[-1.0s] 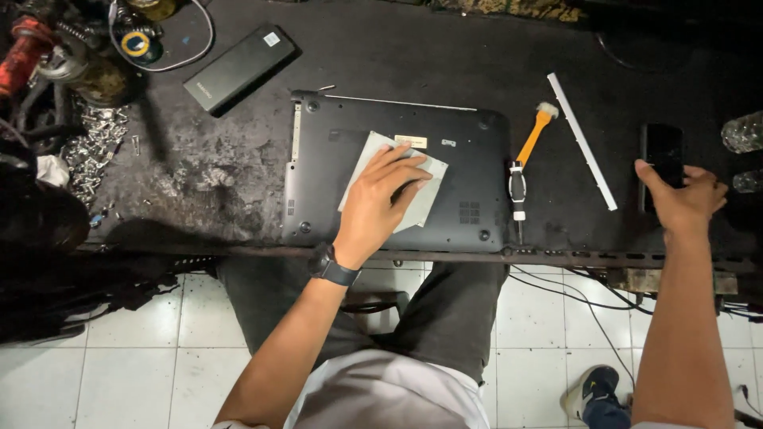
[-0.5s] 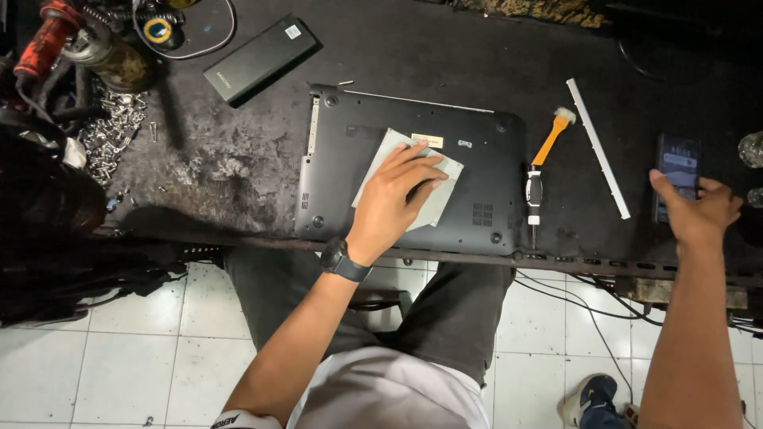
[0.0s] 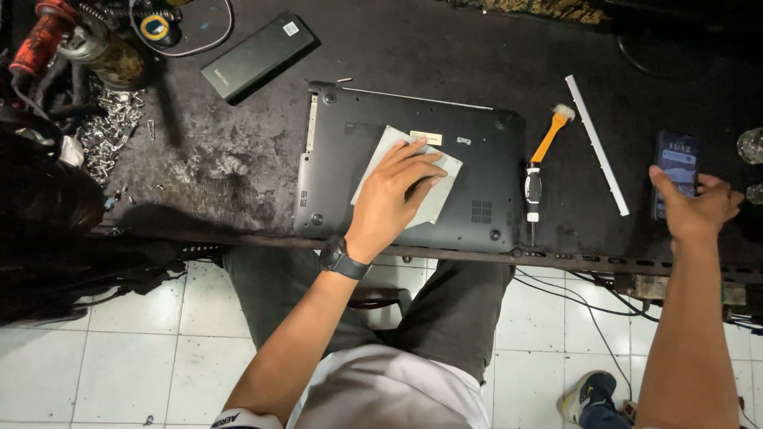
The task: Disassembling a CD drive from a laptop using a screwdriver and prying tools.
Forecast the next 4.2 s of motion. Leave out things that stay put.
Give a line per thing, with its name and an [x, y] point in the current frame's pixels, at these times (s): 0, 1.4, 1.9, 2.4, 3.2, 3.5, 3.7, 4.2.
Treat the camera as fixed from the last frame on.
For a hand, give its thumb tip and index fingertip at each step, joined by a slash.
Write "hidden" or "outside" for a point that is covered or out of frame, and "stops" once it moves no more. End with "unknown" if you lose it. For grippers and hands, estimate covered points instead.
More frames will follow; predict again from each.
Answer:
black and white screwdriver: [533, 197] [502, 194] [493, 197] [487, 201] [468, 203] stops
left hand: [435, 177]/[444, 175] [427, 233]/[423, 171] stops
right hand: [654, 168]/[697, 183] [484, 197]/[557, 172] [474, 199]/[537, 178] [468, 204]/[528, 181] [461, 211]/[487, 183] stops

